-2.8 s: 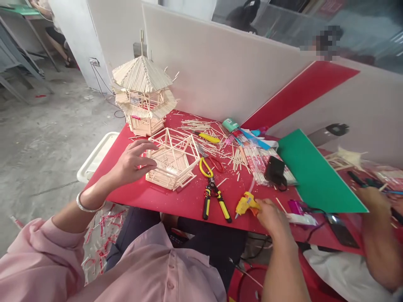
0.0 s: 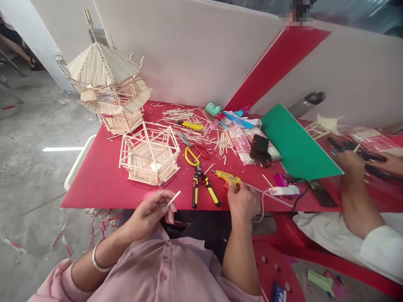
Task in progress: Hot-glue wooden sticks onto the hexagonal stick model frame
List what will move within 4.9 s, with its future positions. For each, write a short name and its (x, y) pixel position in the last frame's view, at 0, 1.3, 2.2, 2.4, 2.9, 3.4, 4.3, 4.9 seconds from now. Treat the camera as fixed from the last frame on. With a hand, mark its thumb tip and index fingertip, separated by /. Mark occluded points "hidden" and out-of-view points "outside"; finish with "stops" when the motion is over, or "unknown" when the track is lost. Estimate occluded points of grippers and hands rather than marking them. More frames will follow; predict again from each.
scissors with yellow and red handles: (191, 148) (193, 202) (186, 209) (189, 211) (189, 215) (189, 217) (180, 206) (177, 207)
short wooden stick: (173, 199) (180, 185) (174, 195) (175, 197) (174, 199) (169, 200) (172, 191) (170, 190)
left hand: (171, 205)/(176, 198) (180, 186)/(182, 182) (175, 193)/(176, 199) (175, 195)/(174, 203) (176, 198)/(174, 208) (171, 199)/(169, 210) (175, 194)/(175, 192) (174, 195)/(173, 193)
right hand: (232, 180)/(234, 182) (186, 206)/(191, 188) (176, 212)/(179, 201) (178, 215)/(181, 202) (179, 223)/(181, 211) (179, 222)/(181, 214) (172, 209)/(177, 196) (169, 209)/(175, 195)

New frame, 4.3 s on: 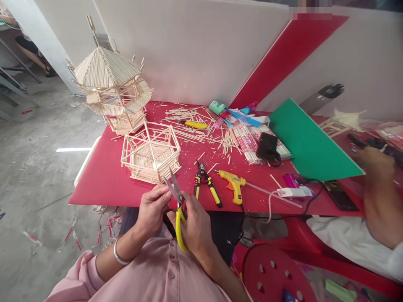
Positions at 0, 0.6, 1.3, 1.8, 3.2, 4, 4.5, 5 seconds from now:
scissors with yellow and red handles: (179, 205) (178, 206) (198, 193) (202, 142) (192, 140) stops
short wooden stick: (171, 190) (169, 188) (166, 188) (141, 176) (142, 166) stops
left hand: (174, 192)/(174, 191) (173, 193)/(173, 192) (167, 192)/(166, 187) (137, 177)/(142, 180) (135, 165)/(133, 163) (133, 163)/(132, 164) stops
right hand: (172, 208)/(178, 195) (169, 208)/(175, 194) (187, 189)/(189, 183) (200, 144)/(206, 138) (154, 169)/(153, 167) stops

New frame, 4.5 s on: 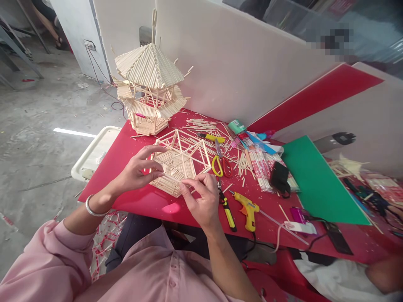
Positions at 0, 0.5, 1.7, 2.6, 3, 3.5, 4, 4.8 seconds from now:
yellow hot glue gun: (249, 208) (249, 208) (249, 208) (223, 187) (204, 173) (185, 168) (183, 167) (182, 162)
short wooden stick: (173, 178) (172, 178) (176, 181) (142, 153) (136, 152) (139, 150) (141, 149) (141, 147)
left hand: (162, 172)/(162, 173) (163, 173)/(162, 172) (166, 172)/(167, 176) (154, 163)/(147, 162) (147, 161)/(144, 162) (149, 158)/(146, 160) (150, 156)/(147, 158) (150, 155)/(146, 156)
right hand: (183, 183)/(181, 181) (182, 184)/(181, 181) (209, 188)/(206, 179) unknown

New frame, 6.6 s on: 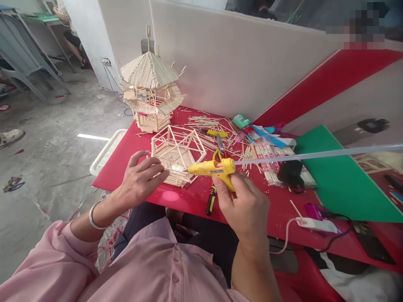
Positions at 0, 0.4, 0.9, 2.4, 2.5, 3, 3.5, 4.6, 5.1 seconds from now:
yellow hot glue gun: (217, 169) (186, 159) (182, 159) (184, 159) (190, 159) (214, 174) (210, 174) (247, 181) (226, 197)
short wooden stick: (177, 172) (156, 186) (156, 186) (165, 183) (167, 181) (173, 169) (173, 169) (169, 170) (169, 168)
left hand: (160, 173)/(170, 176) (146, 179)/(155, 177) (148, 178)/(157, 176) (153, 173)/(161, 171) (154, 172)/(162, 171) (159, 163)/(164, 165) stops
right hand: (212, 178)/(220, 171) (183, 168)/(191, 163) (183, 167)/(186, 161) (187, 167)/(190, 163) (191, 168)/(195, 165) (217, 180)/(221, 181) (217, 181)/(216, 174) (238, 189)/(246, 194) (221, 196)/(233, 195)

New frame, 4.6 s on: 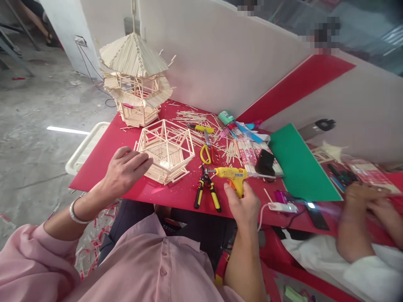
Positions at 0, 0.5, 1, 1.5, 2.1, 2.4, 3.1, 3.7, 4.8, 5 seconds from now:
yellow hot glue gun: (233, 175) (214, 191) (205, 188) stops
short wooden stick: (160, 168) (160, 166) (158, 164) (153, 166) (152, 163) stops
left hand: (146, 162)/(153, 163) (145, 161)/(153, 163) (147, 161)/(153, 163) (147, 169)/(149, 170) (152, 159)/(152, 169) (152, 158)/(152, 168) (148, 154)/(150, 169) stops
right hand: (225, 183)/(231, 188) (210, 191)/(220, 189) (161, 162)/(164, 166) (159, 164)/(167, 169) (159, 164)/(163, 169) stops

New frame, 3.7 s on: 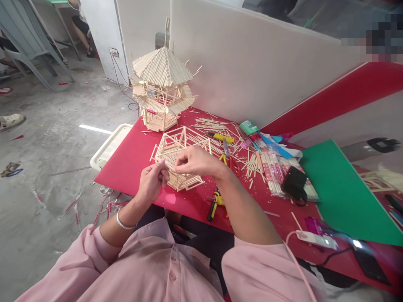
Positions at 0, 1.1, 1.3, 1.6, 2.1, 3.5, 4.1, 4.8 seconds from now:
short wooden stick: (169, 167) (170, 167) (169, 167) (169, 167) (170, 167) (177, 174) (177, 173) (181, 173)
left hand: (166, 158)/(167, 172) (167, 159)/(167, 172) (167, 159)/(167, 172) (167, 160)/(167, 174) (167, 159)/(167, 174) (184, 177)/(179, 182) (184, 176)/(180, 182) (183, 179)/(183, 181)
right hand: (177, 170)/(180, 174) (176, 169)/(180, 173) (177, 169)/(180, 174) (176, 170)/(179, 173) (175, 169)/(178, 173) (176, 171)/(182, 175) (176, 172)/(181, 175) (184, 169)/(185, 167)

